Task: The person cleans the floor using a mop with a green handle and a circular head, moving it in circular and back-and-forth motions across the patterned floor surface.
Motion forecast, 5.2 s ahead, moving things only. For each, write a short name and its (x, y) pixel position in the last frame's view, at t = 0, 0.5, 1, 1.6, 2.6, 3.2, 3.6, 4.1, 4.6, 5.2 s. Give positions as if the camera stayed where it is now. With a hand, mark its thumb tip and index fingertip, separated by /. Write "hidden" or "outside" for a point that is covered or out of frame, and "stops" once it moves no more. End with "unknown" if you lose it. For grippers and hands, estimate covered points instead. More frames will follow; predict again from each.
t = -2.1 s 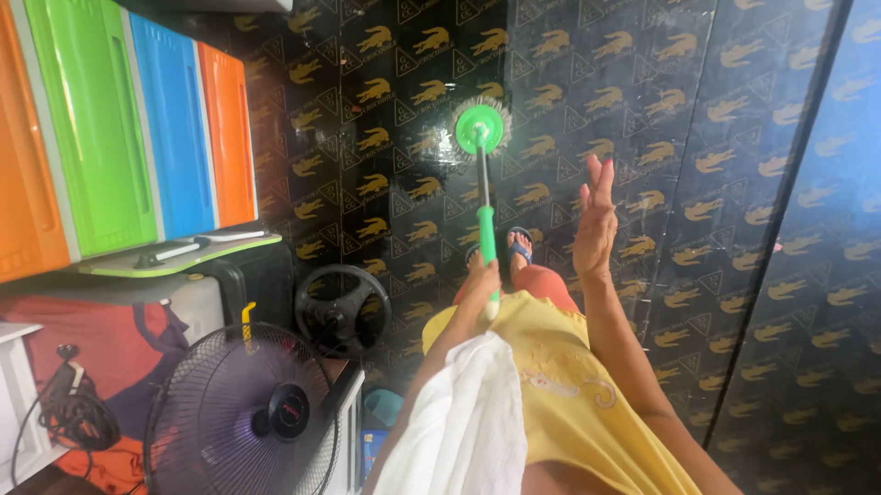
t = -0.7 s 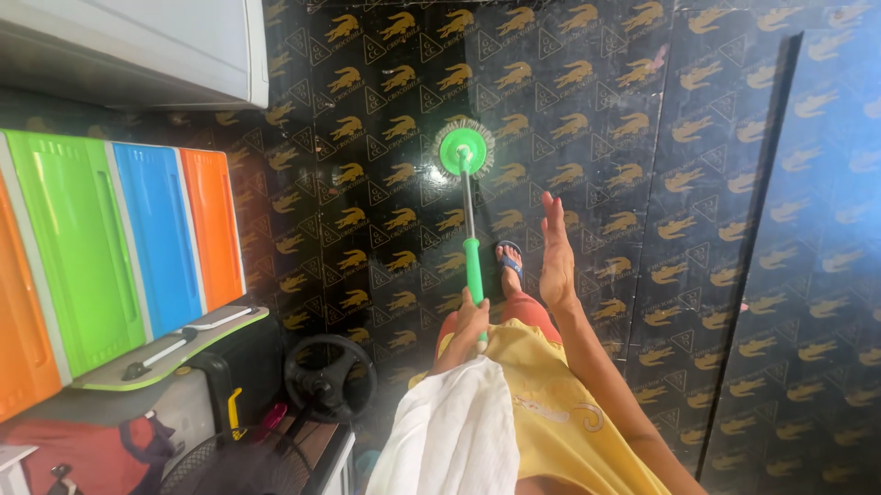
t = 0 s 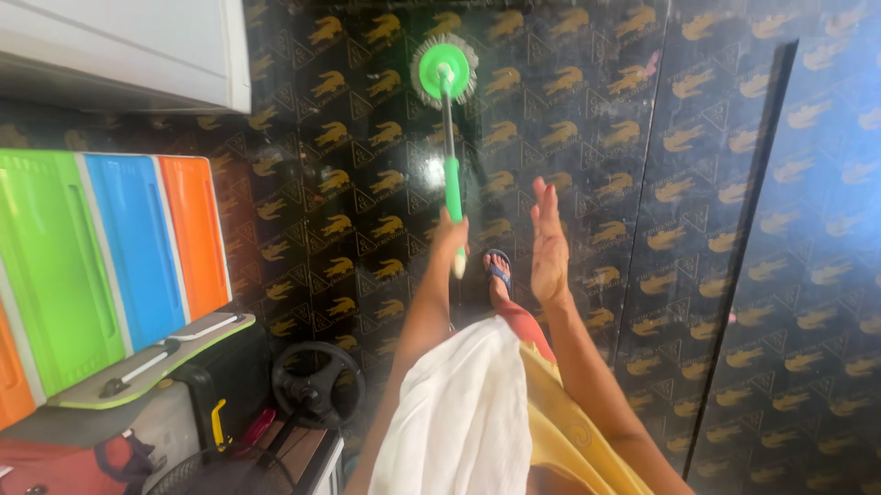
green spin mop with round head: (450, 143) (460, 209) (452, 135) (466, 183) (467, 145) (469, 252) (470, 303) (472, 304) (472, 235) (480, 262)
left hand: (465, 218)/(453, 211) (477, 285)/(463, 279) (466, 202)/(449, 188) (479, 264)/(456, 240) (477, 214)/(456, 200) (476, 323)/(462, 305) (475, 371)/(467, 351) (474, 356)/(479, 356) (478, 309)/(463, 283) (488, 335)/(470, 312)
right hand: (556, 239)/(552, 187) (565, 221)/(562, 177) (573, 203)/(573, 162) (564, 211)/(559, 167) (567, 213)/(562, 169) (559, 299)/(556, 245) (557, 346)/(551, 284) (559, 336)/(553, 277) (563, 332)/(561, 277) (592, 334)/(591, 270)

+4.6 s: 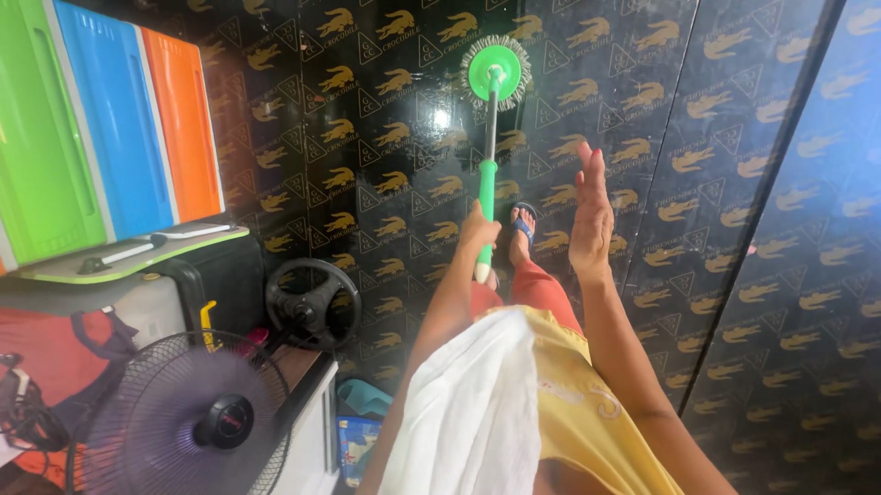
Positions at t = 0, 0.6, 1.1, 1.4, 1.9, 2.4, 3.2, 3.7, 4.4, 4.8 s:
green spin mop with round head: (490, 147) (498, 178) (518, 106) (534, 47) outside (537, 36) (570, 89) (565, 87) outside (576, 33)
left hand: (493, 227)/(477, 202) (501, 255)/(483, 233) (519, 190)/(500, 163) (537, 135)/(517, 109) (573, 51)/(553, 37) (547, 108)/(535, 106) outside (492, 114)/(475, 67) (514, 7)/outside (440, 45)/(434, 14)
right hand: (602, 205)/(601, 152) (642, 191)/(643, 129) (684, 110)/(680, 67) (716, 62)/(708, 23) (743, 6)/outside (607, 78)/(617, 47) (582, 188)/(587, 195) (560, 188)/(578, 168) (567, 105)/(586, 77) (575, 139)/(590, 123)

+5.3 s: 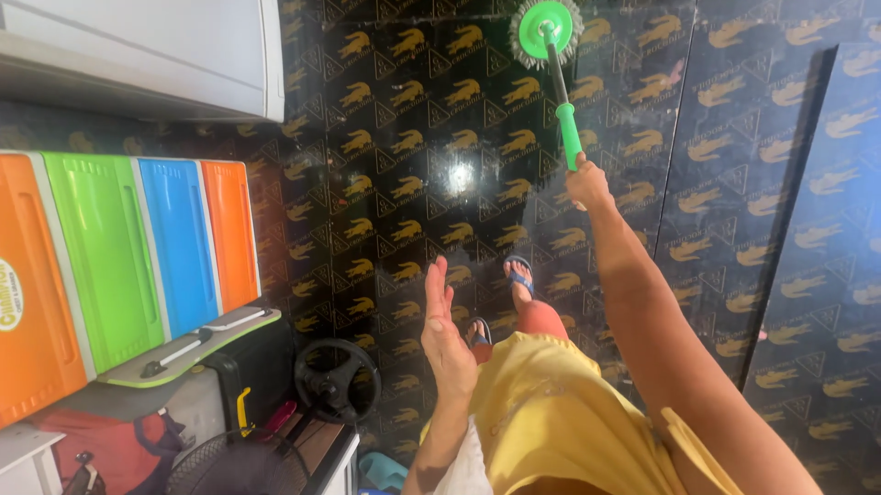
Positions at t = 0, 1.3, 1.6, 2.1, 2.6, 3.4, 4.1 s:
green spin mop with round head: (562, 95) (566, 315) (562, 287) (564, 295) (588, 274) (598, 137) (619, 54)
left hand: (435, 318)/(431, 266) (428, 427)/(436, 351) (426, 433)/(433, 355) (413, 444)/(426, 362) (458, 398)/(467, 325) (538, 290)/(525, 225) (529, 273)/(514, 227)
right hand: (571, 174)/(580, 158) (581, 428)/(591, 394) (577, 384)/(591, 360) (568, 393)/(586, 368) (591, 364)/(606, 344) (609, 208)/(620, 199) (629, 122)/(636, 123)

